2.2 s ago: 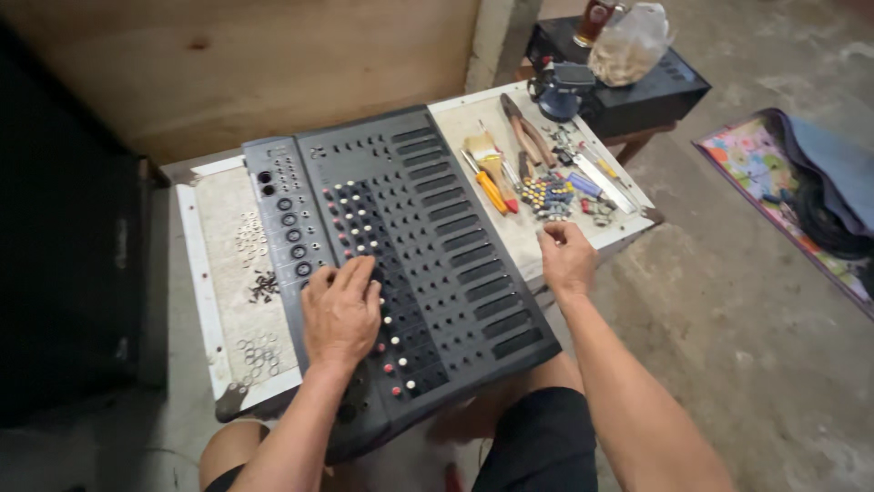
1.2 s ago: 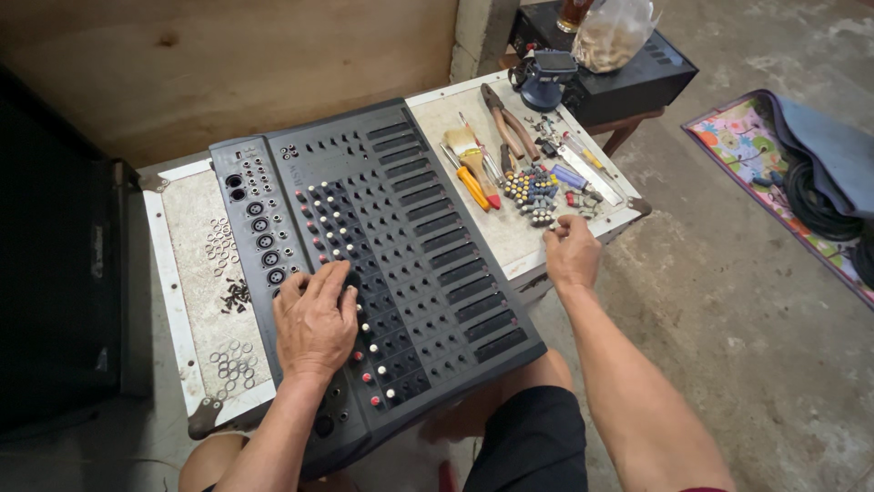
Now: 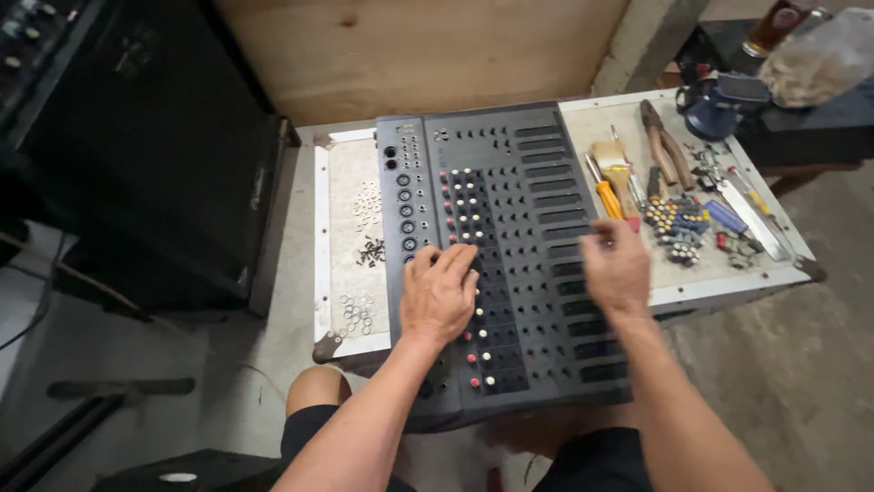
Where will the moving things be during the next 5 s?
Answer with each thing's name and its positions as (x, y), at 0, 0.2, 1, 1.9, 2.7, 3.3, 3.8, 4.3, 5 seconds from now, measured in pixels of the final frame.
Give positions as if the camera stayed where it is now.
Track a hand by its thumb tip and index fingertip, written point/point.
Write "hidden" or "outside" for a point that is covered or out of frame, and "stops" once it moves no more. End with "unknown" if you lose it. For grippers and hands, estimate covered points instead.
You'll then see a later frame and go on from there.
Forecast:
white-capped mixer knob: (478, 235) (478, 235) (484, 235) (483, 235) (485, 235) (569, 201) (718, 276) (714, 269) hidden
right hand: (586, 237)/(598, 224) (523, 237)/(530, 224) (488, 242)/(490, 231) (486, 239)/(488, 233) (490, 237)/(492, 231) (569, 203)/(571, 195) (708, 263)/(716, 260) (700, 268)/(716, 250) (707, 257)/(723, 245)

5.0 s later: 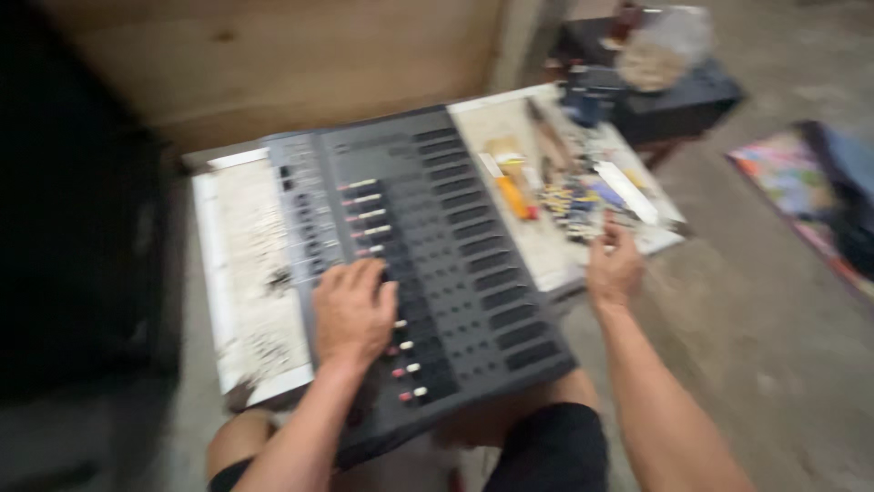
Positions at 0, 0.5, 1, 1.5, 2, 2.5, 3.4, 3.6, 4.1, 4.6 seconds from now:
white-capped mixer knob: (382, 230) (382, 230) (387, 226) (385, 226) (386, 225) (430, 213) (584, 248) stops
right hand: (596, 231)/(607, 218) (417, 235)/(417, 221) (395, 229)/(393, 220) (393, 228)/(390, 220) (391, 225)/(390, 215) (435, 216)/(436, 206) (576, 244)/(585, 240) (576, 243)/(588, 239) (562, 260)/(565, 244) (572, 255)/(572, 243)

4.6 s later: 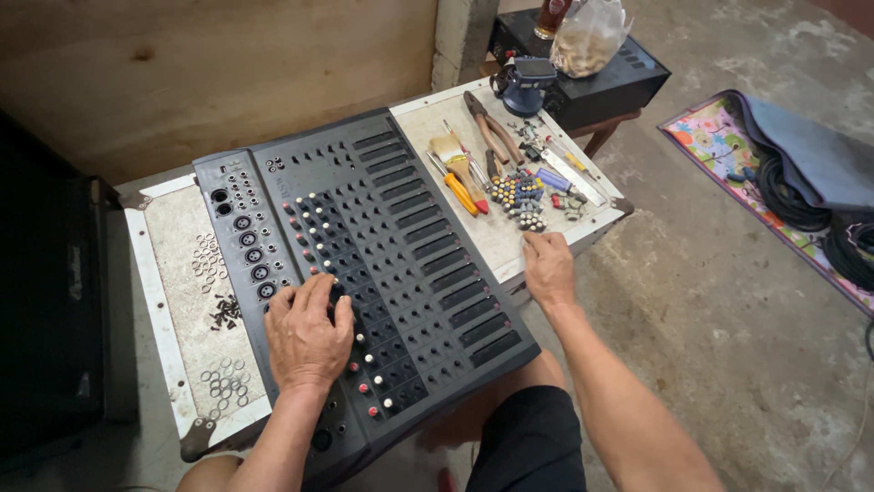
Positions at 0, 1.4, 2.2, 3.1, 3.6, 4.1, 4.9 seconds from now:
white-capped mixer knob: (325, 225) (329, 222) (325, 227) (325, 227) (325, 227) (329, 212) (536, 241)
left hand: (346, 302)/(329, 277) (356, 296)/(340, 277) (339, 253)/(314, 226) (337, 252)/(316, 225) (339, 254)/(315, 226) (340, 253)/(315, 226) (333, 258)/(311, 232)
right hand: (525, 243)/(523, 231) (343, 221)/(340, 215) (336, 234)/(335, 225) (335, 232)/(334, 226) (334, 233)/(334, 226) (338, 220)/(336, 211) (525, 240)/(531, 232)

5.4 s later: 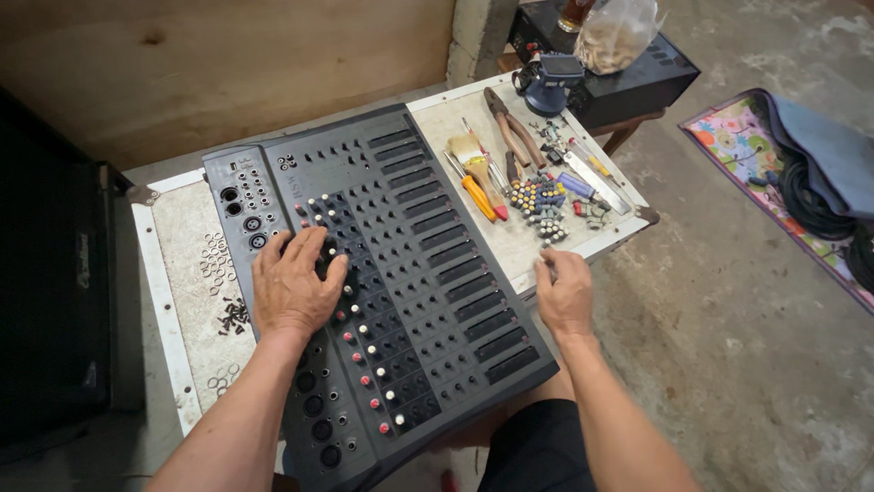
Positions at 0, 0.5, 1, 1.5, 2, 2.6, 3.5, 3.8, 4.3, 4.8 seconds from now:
right hand: (540, 262)/(545, 251) (537, 265)/(541, 245) (536, 264)/(541, 245) (455, 227)/(459, 214) (335, 216)/(338, 205) stops

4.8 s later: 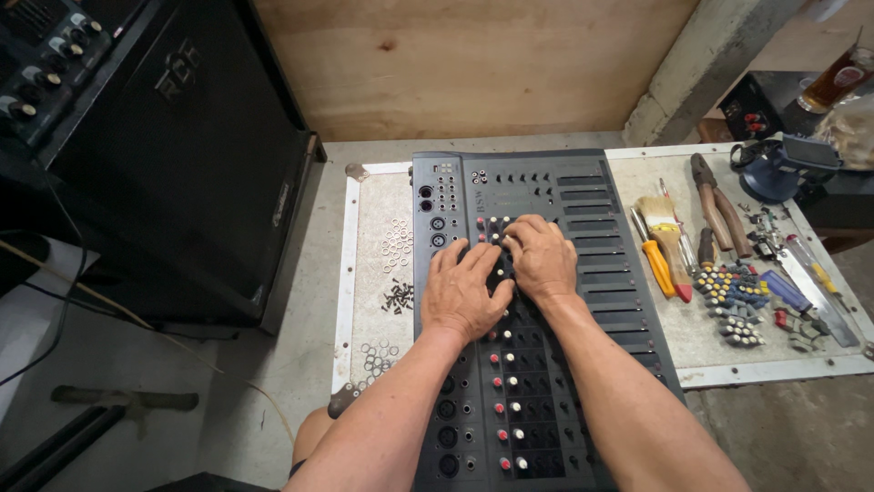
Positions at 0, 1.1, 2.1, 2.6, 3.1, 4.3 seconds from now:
white-capped mixer knob: (507, 236) (509, 239) (524, 227) (521, 224) hidden (709, 327)
right hand: (506, 239)/(509, 235) (508, 242)/(510, 238) (521, 228)/(525, 222) (517, 226)/(521, 220) (512, 226)/(509, 218) (694, 316)/(705, 317)

